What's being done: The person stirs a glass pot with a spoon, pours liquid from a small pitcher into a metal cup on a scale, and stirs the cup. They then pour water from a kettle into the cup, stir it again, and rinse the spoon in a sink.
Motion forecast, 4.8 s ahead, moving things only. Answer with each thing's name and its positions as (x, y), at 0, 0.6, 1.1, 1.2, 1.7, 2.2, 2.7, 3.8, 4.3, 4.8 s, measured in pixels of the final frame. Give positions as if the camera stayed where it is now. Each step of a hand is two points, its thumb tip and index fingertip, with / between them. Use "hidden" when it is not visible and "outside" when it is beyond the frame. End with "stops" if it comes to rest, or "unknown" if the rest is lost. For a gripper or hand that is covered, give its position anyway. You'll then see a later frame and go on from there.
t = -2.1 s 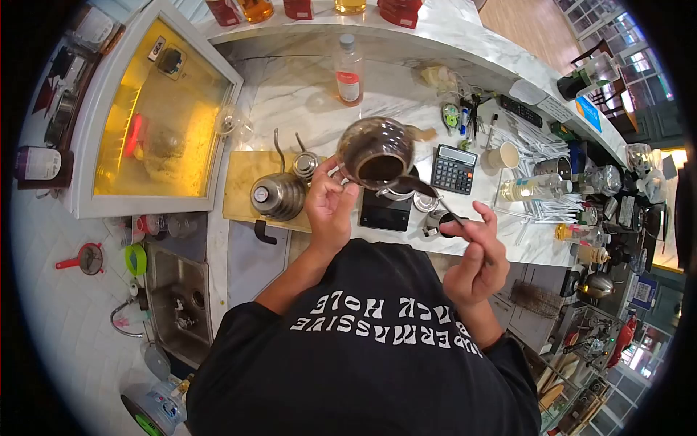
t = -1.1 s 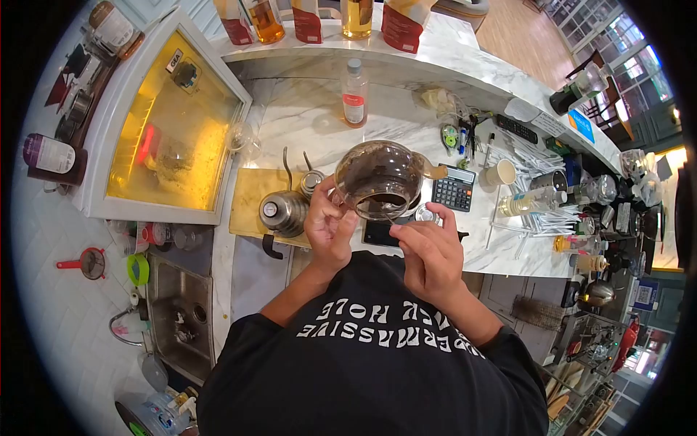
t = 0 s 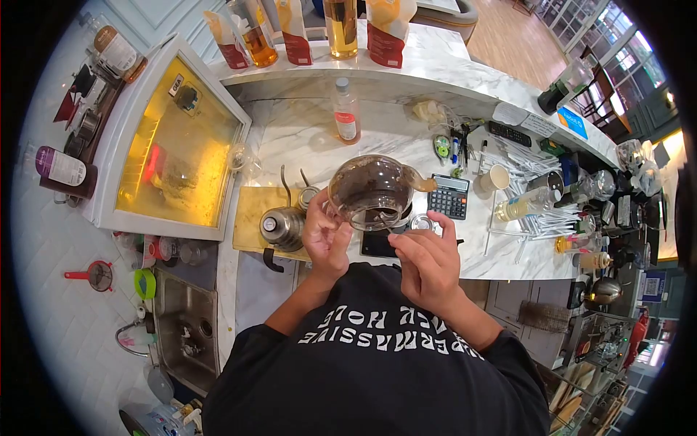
glass pot with coffee grounds: (370, 192) (373, 193) (374, 193) (375, 191) (382, 187) (357, 175) (357, 178) (378, 186) (384, 188) (380, 183)
metal spoon: (387, 227) (390, 227) (389, 225) (391, 224) (407, 201) (428, 201) (429, 199) (395, 218) (399, 218) (407, 203)
left hand: (346, 222)/(333, 227) (350, 223)/(335, 227) (352, 222)/(338, 226) (354, 220)/(343, 225) (366, 210)/(355, 218) (345, 197)/(338, 207) (344, 200)/(338, 211) (360, 214)/(346, 218) (370, 212)/(357, 218) (364, 205)/(354, 213)
right hand: (397, 249)/(392, 236) (403, 249)/(396, 236) (404, 242)/(399, 232) (406, 238)/(401, 225) (432, 196)/(416, 194) (454, 204)/(441, 199) (442, 216)/(438, 204) (405, 234)/(402, 218) (410, 221)/(401, 213) (429, 209)/(416, 200)

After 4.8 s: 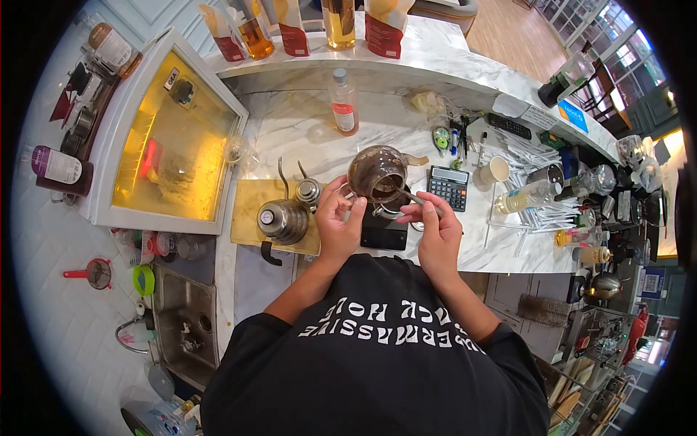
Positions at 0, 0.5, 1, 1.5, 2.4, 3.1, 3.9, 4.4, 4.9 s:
glass pot with coffee grounds: (378, 174) (377, 175) (374, 173) (352, 167) (381, 185) (380, 193) (383, 189) (359, 168) (360, 164)
metal spoon: (406, 194) (407, 193) (409, 189) (428, 194) (410, 209) (392, 217) (404, 200) (429, 195) (420, 194)
left hand: (362, 197)/(352, 205) (361, 196)/(351, 205) (359, 194)/(349, 204) (339, 187)/(336, 199) (357, 207)/(347, 214) (356, 218)/(344, 223) (366, 212)/(353, 219) (345, 192)/(336, 204) (344, 189)/(337, 200)
right hand: (428, 200)/(415, 191) (430, 198)/(416, 190) (437, 198)/(423, 190) (448, 203)/(437, 196) (421, 226)/(417, 215) (407, 240)/(405, 229) (434, 201)/(418, 199) (457, 197)/(445, 194) (438, 209)/(434, 199)

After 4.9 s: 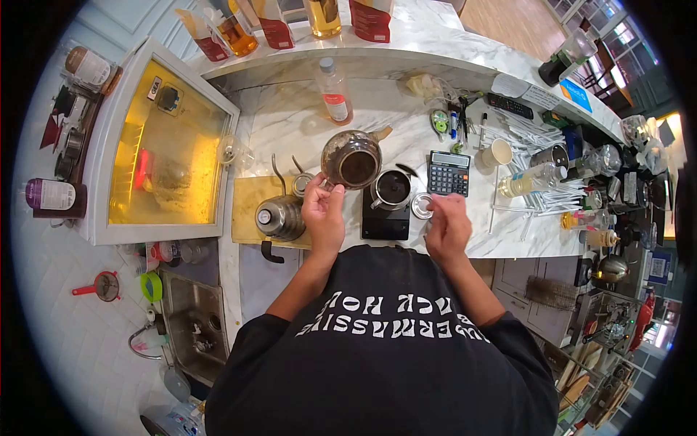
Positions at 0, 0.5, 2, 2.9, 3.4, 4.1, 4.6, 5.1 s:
glass pot with coffee grounds: (352, 159) (367, 156) (384, 135) stops
metal spoon: (419, 182) (393, 180) (395, 125) stops
metal spoon: (462, 221) (462, 221) hidden (454, 226) (453, 228) (474, 209) (415, 182) (410, 202)
left hand: (339, 184)/(332, 197) (351, 182)/(343, 194) (369, 138)/(362, 141) (355, 228)/(351, 221) (394, 256)/(386, 248) (392, 246)/(385, 238) (368, 210)/(362, 200) (378, 204)/(375, 202)
right hand: (437, 202)/(433, 192) (389, 187)/(393, 161) (466, 215)/(469, 202) (460, 222)/(465, 217) (461, 231)/(461, 228) (501, 210)/(499, 211) (427, 186)/(431, 186) (416, 204)/(420, 204)

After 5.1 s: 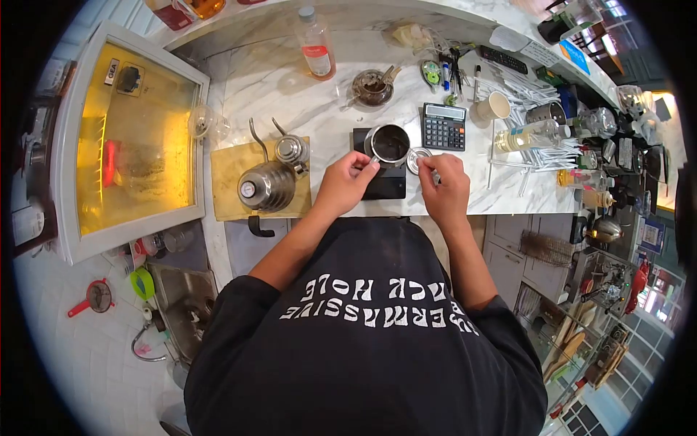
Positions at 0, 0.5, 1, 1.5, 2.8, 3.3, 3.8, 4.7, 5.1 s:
metal spoon: (412, 159) (408, 160) (405, 157) (408, 147) (415, 147) (415, 150) (410, 151) (414, 146) (414, 145)

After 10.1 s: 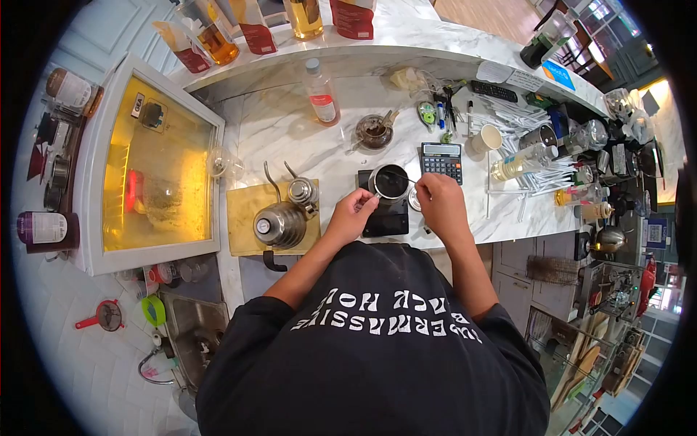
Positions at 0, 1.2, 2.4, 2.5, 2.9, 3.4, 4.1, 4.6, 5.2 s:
metal spoon: (408, 181) (411, 186) (472, 217) (468, 220) (454, 218) (457, 210) stops
small steel gooseneck kettle: (302, 192) (302, 192) (302, 192) (302, 192) (302, 192) (302, 192) (304, 191) (308, 190) (355, 223)
left hand: (375, 198)/(374, 200) (373, 200)/(374, 196) (399, 226)/(396, 215) (403, 228)/(401, 217) (404, 240)/(401, 231) (369, 245)/(367, 237) (254, 244)/(253, 235) (252, 236)/(254, 231) (274, 233)/(275, 227)
right hand: (420, 185)/(424, 188) (424, 194)/(428, 195) (486, 221)/(487, 223) (479, 223)/(481, 224) (454, 215)/(460, 216) (460, 201)/(466, 192) (306, 204)/(314, 204) (310, 194)/(311, 213) (369, 226)/(369, 247)

